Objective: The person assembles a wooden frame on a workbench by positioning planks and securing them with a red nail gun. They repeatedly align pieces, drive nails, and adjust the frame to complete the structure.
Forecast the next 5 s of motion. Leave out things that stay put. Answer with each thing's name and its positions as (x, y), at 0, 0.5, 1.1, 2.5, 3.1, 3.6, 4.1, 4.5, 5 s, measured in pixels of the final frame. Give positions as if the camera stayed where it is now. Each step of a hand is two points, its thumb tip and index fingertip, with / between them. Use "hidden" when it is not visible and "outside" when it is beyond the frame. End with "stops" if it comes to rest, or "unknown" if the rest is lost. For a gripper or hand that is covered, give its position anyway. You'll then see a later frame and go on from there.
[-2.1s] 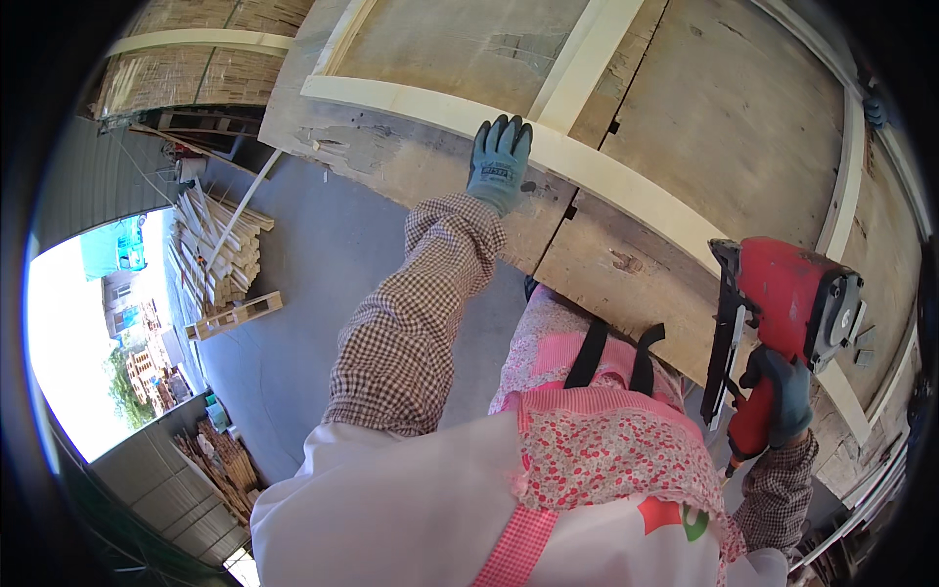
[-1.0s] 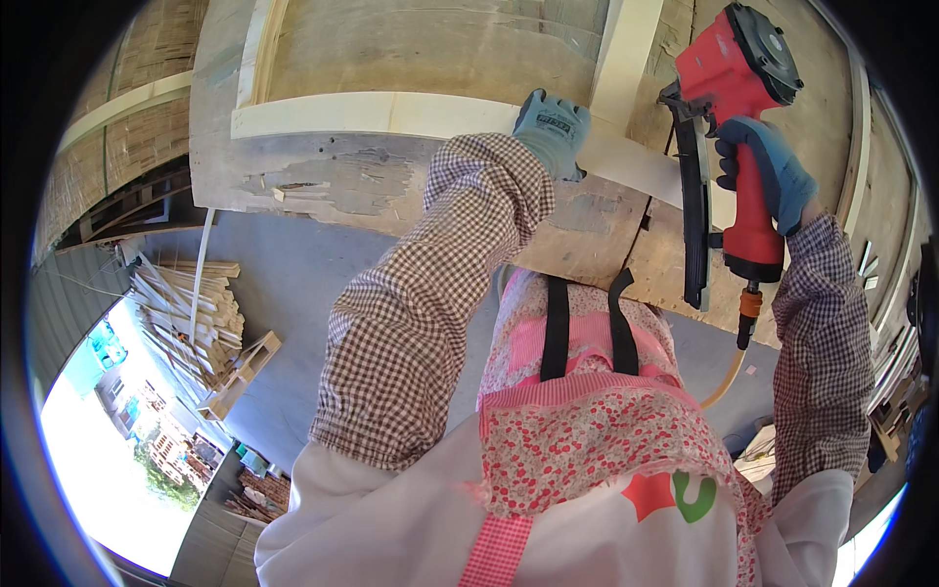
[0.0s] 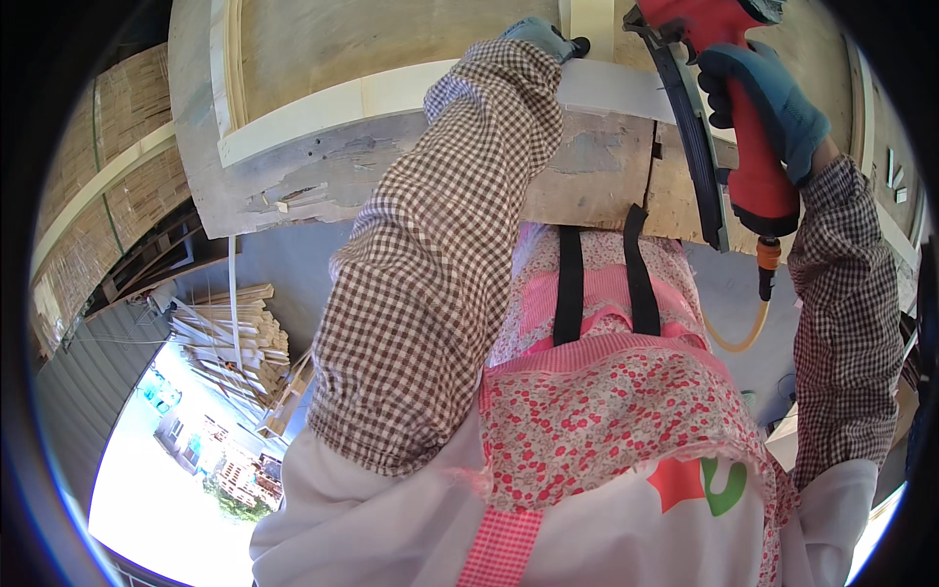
red nail gun: (734, 81) (756, 104) (722, 213) (708, 206) (710, 208) (717, 203) (711, 207) stops
left hand: (581, 43)/(549, 51) (579, 42)/(547, 44) (580, 115)/(570, 46) (560, 31)/(532, 22) (567, 38)/(535, 37) (569, 115)/(547, 30) (566, 115)/(545, 32) (566, 114)/(543, 33) (565, 116)/(545, 42)
right hand: (707, 51)/(710, 70) (751, 90)/(747, 108) (719, 257)/(717, 234) (700, 248)/(707, 225) (702, 246)/(707, 230) (709, 240)/(708, 232) (703, 241)/(705, 236) stops

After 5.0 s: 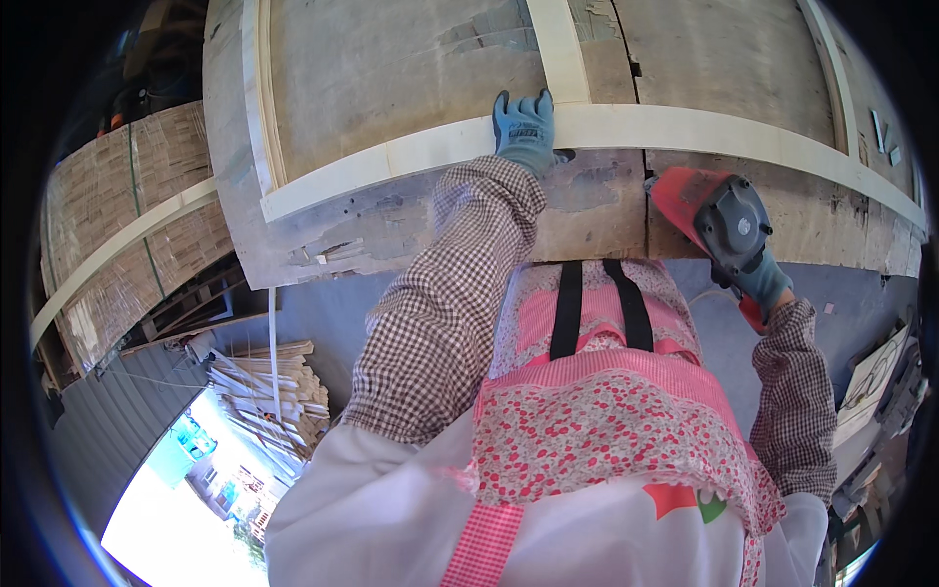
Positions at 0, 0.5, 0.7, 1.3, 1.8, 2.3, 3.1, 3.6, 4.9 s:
red nail gun: (716, 223) (704, 209) (682, 161) (655, 137) (648, 140) (709, 227) (773, 418) (830, 402) hidden
left hand: (569, 160)/(541, 93) (574, 157)/(548, 95) (576, 157)/(554, 97) (579, 156)/(556, 97) (580, 156)/(556, 99) (580, 159)/(559, 98) (560, 161)/(515, 109) (767, 158)/(737, 154) (804, 307)/(791, 304)
right hand: (714, 257)/(715, 255) (713, 252)/(711, 251) (702, 215)/(704, 233) (687, 192)/(698, 213) (676, 193)/(685, 222) (702, 270)/(702, 235) (748, 396)/(750, 390) (795, 399)/(793, 395) unknown

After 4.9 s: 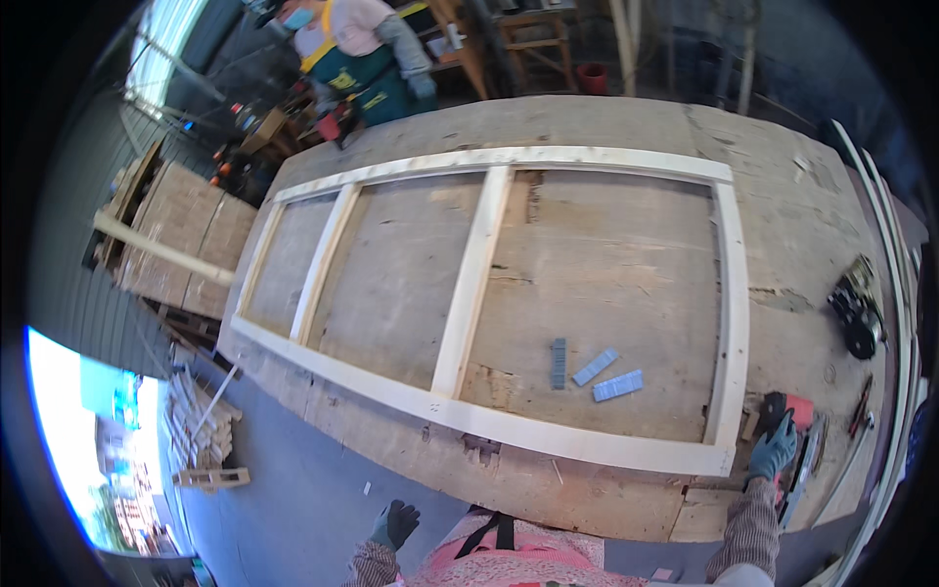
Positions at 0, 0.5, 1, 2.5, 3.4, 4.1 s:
red nail gun: (785, 433) (189, 370) stops
wooden frame with crossbars: (462, 279) (386, 273) (362, 270) (384, 318) (321, 323) (360, 331)
left hand: (396, 502)/(401, 501) (360, 438)/(386, 440) (324, 343)/(340, 337) (262, 442)/(253, 438) (248, 421)/(260, 422) (268, 429)/(280, 427)
right hand: (757, 440)/(782, 413) (622, 464)/(630, 418) (662, 448)/(671, 396) (396, 412)/(413, 403) (420, 427)/(434, 420) (411, 469)/(434, 460)

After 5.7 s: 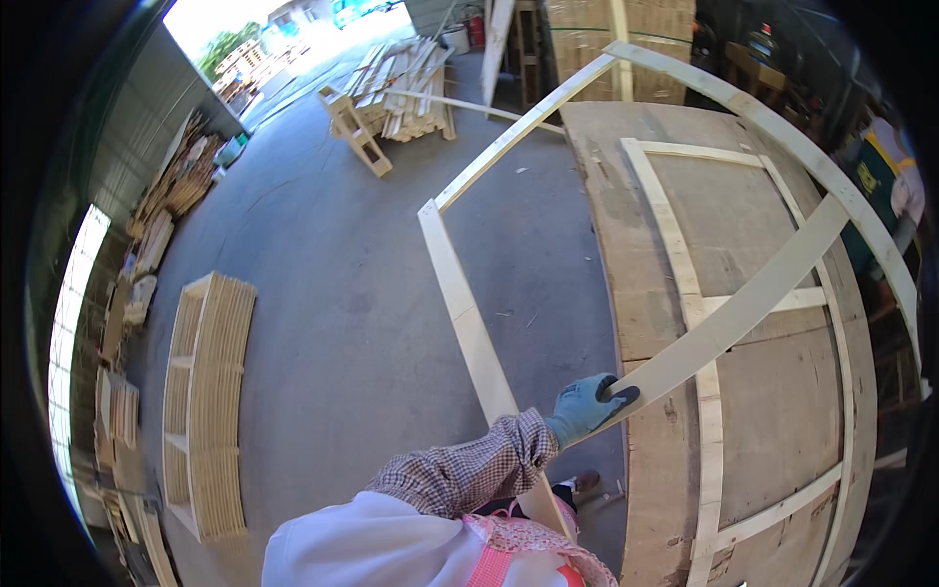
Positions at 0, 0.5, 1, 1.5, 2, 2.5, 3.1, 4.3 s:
wooden frame with crossbars: (734, 323) (361, 244) (209, 290) (170, 376) (139, 346) (115, 346) (123, 310) (265, 290)
left hand: (631, 395)/(618, 389) (352, 331)/(364, 327) (225, 345)/(238, 351) (197, 419)/(204, 421) (165, 452)/(173, 456) (146, 452)/(152, 452) (136, 399)/(142, 398) (253, 257)/(266, 267)

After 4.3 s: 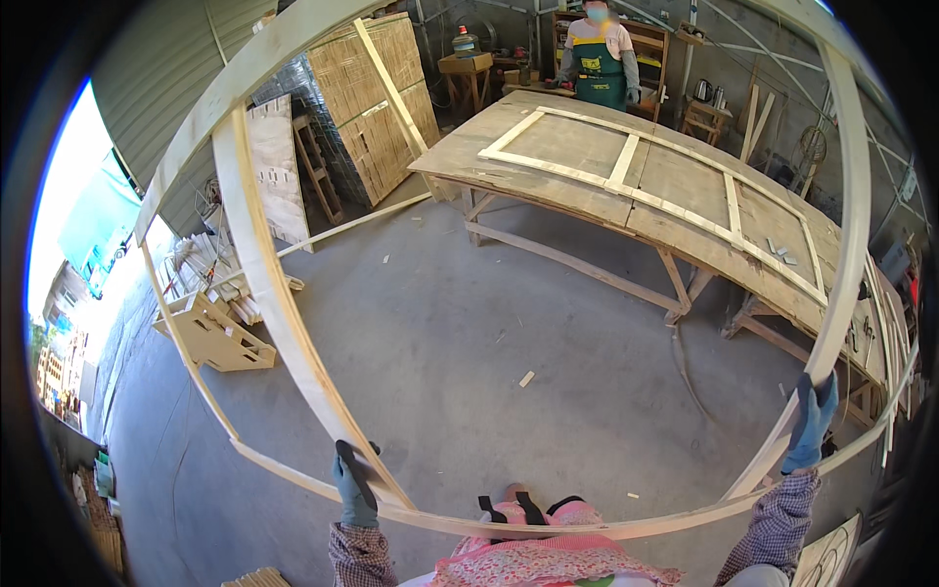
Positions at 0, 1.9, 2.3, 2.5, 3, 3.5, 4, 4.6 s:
wooden frame with crossbars: (550, 293) (653, 105) (718, 140) (698, 217) (695, 206) (701, 198) (703, 202) (662, 238)
left hand: (337, 445)/(361, 445) (636, 50)/(635, 63) (665, 41)/(660, 65) (652, 86)/(646, 98) (629, 223)/(624, 219) (648, 233)/(643, 226) (658, 235)/(653, 233) (645, 255)/(647, 269)
right hand: (805, 379)/(819, 364) (772, 168)/(777, 168) (843, 189)/(824, 178) (862, 243)/(845, 234) (818, 306)/(818, 304) (817, 282)/(817, 282) (791, 266)/(790, 266) (798, 303)/(798, 304)

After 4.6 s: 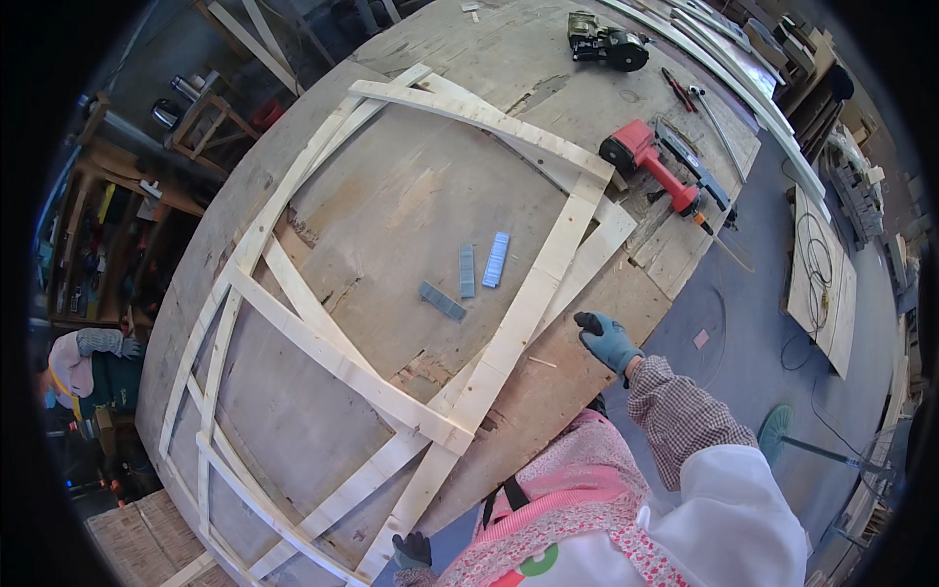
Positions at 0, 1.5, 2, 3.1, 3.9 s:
wooden frame with crossbars: (337, 367) (306, 462) (288, 455) (288, 455) (352, 442)
left hand: (392, 535)/(406, 527) (549, 483)/(543, 478) (545, 487)/(542, 480) (514, 460)/(483, 452) (488, 485)/(462, 475)
right hand: (581, 332)/(579, 315) (515, 348)/(497, 332) (545, 365)/(526, 346) (571, 371)/(559, 357) (521, 397)/(491, 372)

